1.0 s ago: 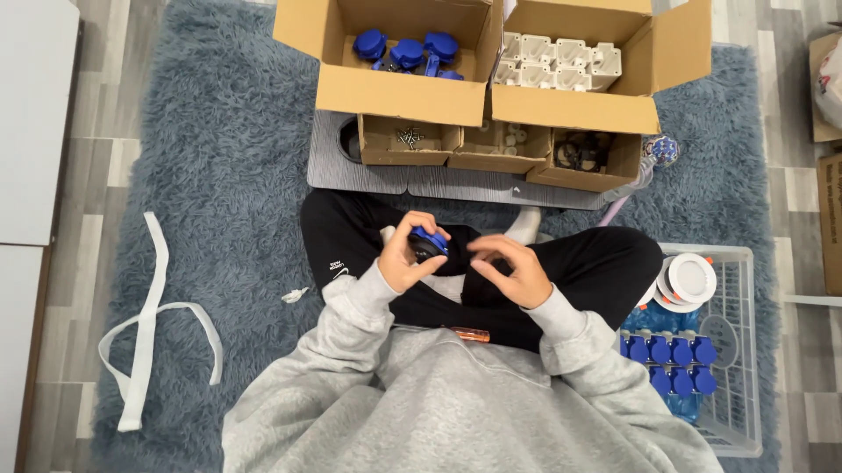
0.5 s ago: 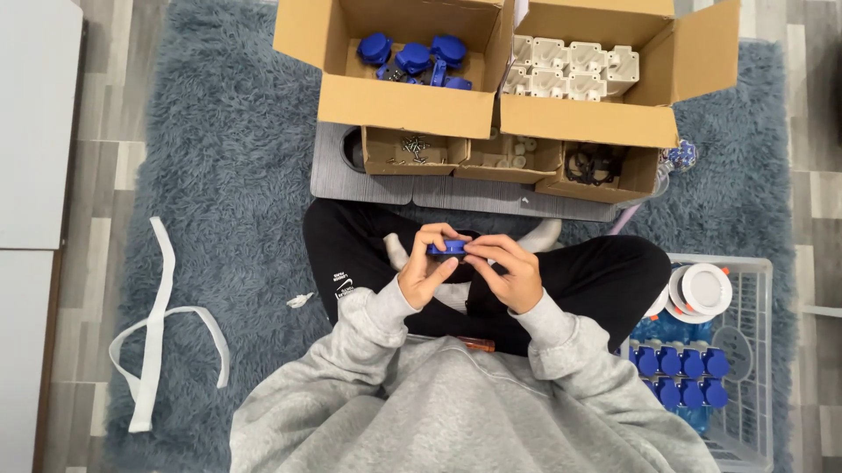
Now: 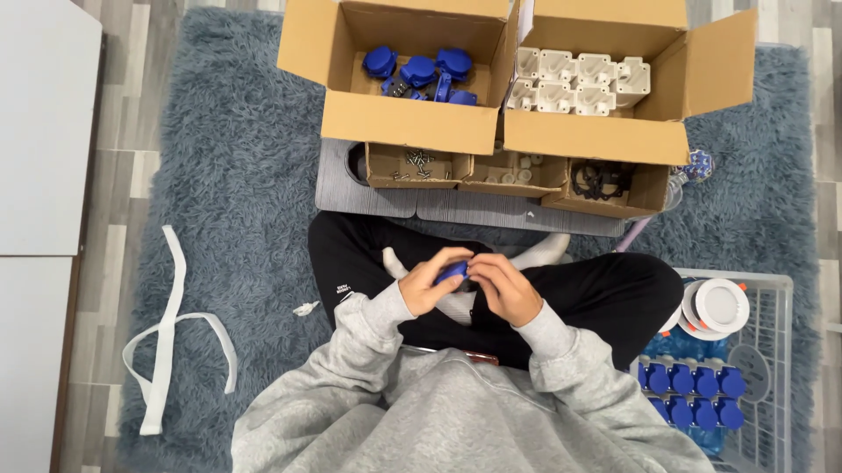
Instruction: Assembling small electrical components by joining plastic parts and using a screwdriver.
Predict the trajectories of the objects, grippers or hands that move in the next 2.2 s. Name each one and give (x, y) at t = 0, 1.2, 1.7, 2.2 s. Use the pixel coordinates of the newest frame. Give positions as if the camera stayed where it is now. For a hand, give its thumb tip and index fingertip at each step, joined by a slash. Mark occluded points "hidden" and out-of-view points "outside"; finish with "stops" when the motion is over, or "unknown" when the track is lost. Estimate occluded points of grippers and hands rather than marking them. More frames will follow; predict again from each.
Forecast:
left hand: (458, 277)/(468, 251) (458, 300)/(453, 271) (457, 298)/(453, 269) (459, 285)/(447, 261)
right hand: (472, 272)/(468, 268) (467, 288)/(464, 284) (470, 285)/(470, 289) (475, 247)/(483, 253)

